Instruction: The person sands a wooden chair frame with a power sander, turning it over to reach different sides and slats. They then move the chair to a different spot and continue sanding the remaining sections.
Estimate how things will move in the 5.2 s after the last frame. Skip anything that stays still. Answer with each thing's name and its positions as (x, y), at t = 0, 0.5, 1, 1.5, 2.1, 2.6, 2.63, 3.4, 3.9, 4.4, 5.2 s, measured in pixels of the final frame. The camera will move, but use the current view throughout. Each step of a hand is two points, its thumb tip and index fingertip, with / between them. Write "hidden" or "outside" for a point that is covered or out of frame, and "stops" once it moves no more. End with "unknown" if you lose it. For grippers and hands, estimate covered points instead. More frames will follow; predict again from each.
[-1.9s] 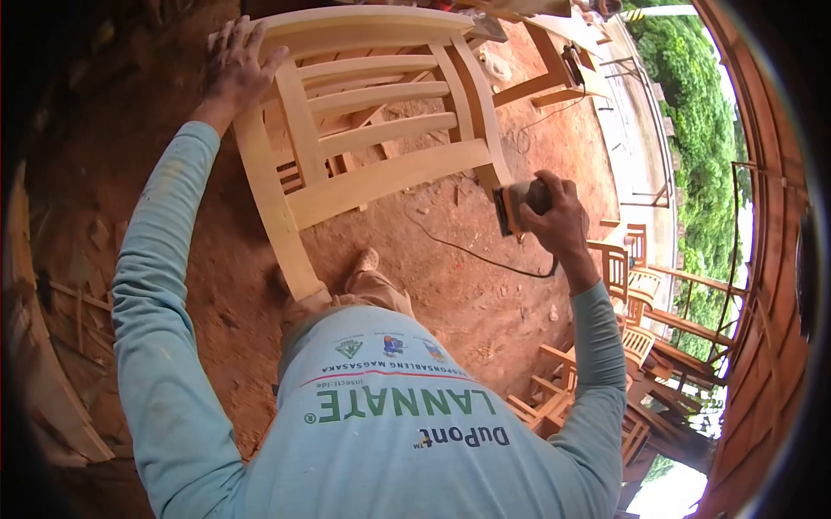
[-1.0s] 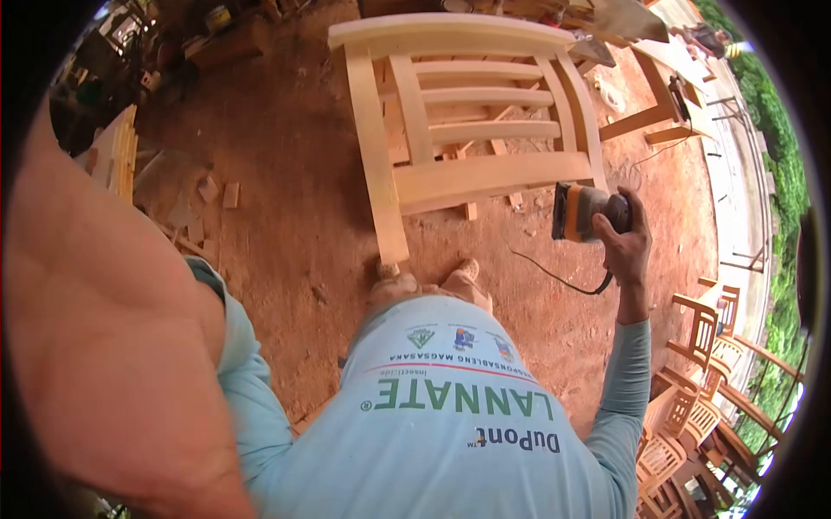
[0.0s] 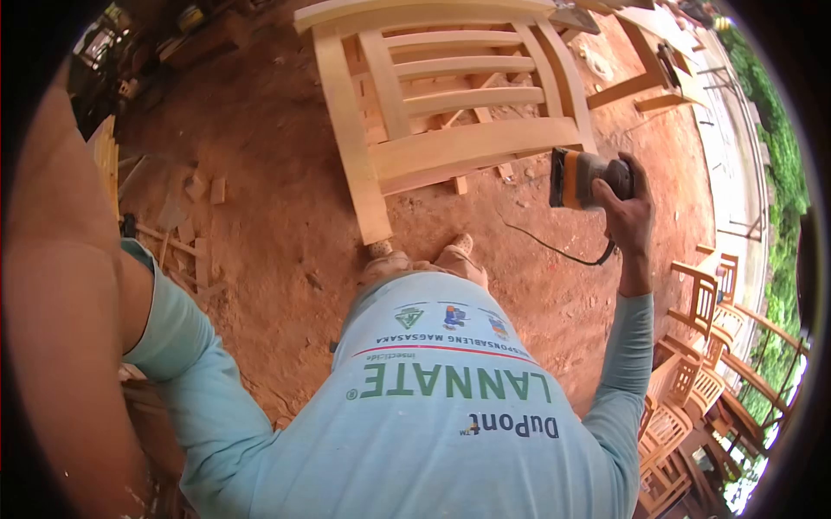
orange and gray power sander: (587, 180) (617, 115) (597, 105) (590, 97) (572, 65) (551, 26) (549, 26) (548, 14) (550, 16) (551, 40) (575, 84)
right hand: (597, 181)/(615, 156) (617, 118)/(640, 93) (597, 109)/(614, 78) (588, 99)/(603, 68) (570, 64)/(581, 36) (541, 13)/outside (541, 13)/outside (538, 2)/outside (539, 6)/outside (540, 29)/(547, 7) (577, 90)/(582, 56)

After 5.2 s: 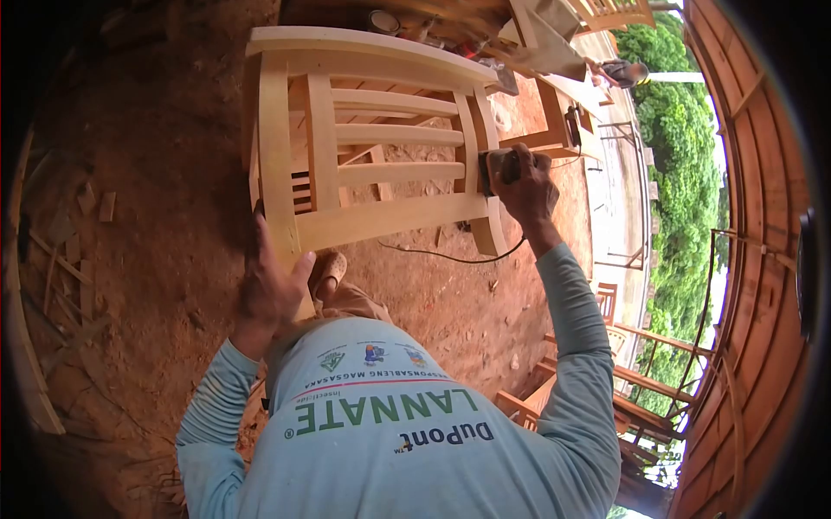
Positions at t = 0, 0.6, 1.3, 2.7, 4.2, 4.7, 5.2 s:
orange and gray power sander: (500, 170) (499, 226) (483, 204) (484, 210) (481, 151) (471, 101) (469, 101)
right hand: (500, 176)/(515, 146) (507, 224)/(525, 199) (494, 205)/(509, 175) (494, 207)/(507, 177) (495, 145)/(508, 122) (478, 87)/(486, 68) (479, 88)/(487, 70)

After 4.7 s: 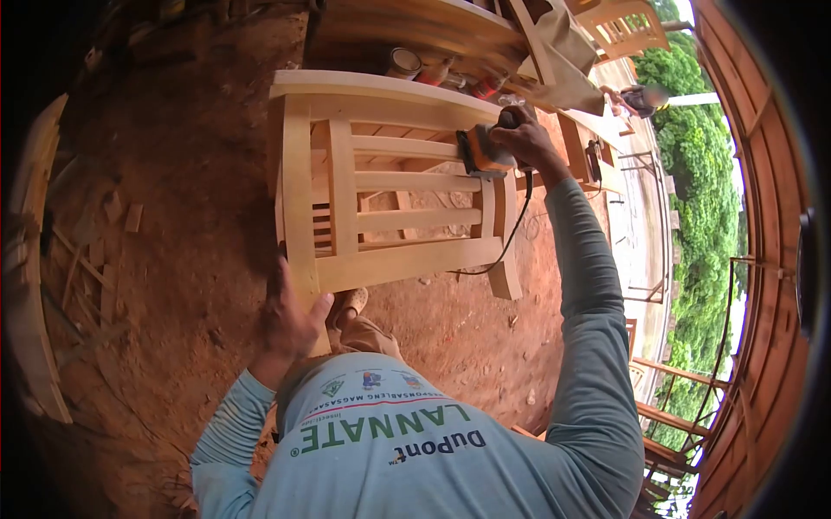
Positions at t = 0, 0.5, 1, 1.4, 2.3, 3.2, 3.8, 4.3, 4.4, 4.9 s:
orange and gray power sander: (487, 147) (485, 147) (486, 136) (485, 128) (369, 106) (338, 109) (450, 145) (576, 260) (587, 285) (605, 298)
left hand: (323, 295)/(279, 255) (322, 295)/(280, 254) (324, 296)/(282, 253) (325, 296)/(283, 253) (325, 298)/(291, 246) (288, 308)/(272, 280) (264, 295)/(251, 268) (318, 266)/(305, 225) (385, 260)/(377, 222) (558, 264)/(560, 244)
right hand: (494, 133)/(502, 112) (494, 135)/(503, 114) (493, 124)/(504, 104) (490, 116)/(503, 95) (358, 88)/(384, 65) (321, 88)/(343, 62) (462, 134)/(487, 98) (595, 262)/(609, 242) (606, 287)/(615, 268) (610, 299)/(619, 290)

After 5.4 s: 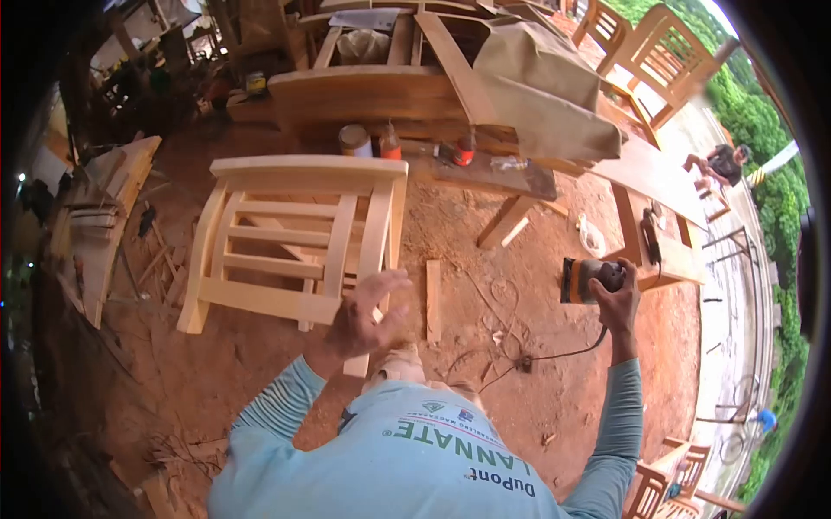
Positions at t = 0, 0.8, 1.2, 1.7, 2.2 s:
orange and gray power sander: (590, 282) (557, 180) (545, 173) stops
left hand: (404, 308)/(407, 286) (448, 344)/(432, 337) (436, 388)/(428, 394) (463, 327)/(447, 325) (493, 173)/(477, 161)
right hand: (595, 277)/(618, 257) (551, 171)/(567, 160) (543, 163)/(560, 157) (541, 163)/(560, 157) (547, 188)/(565, 177)

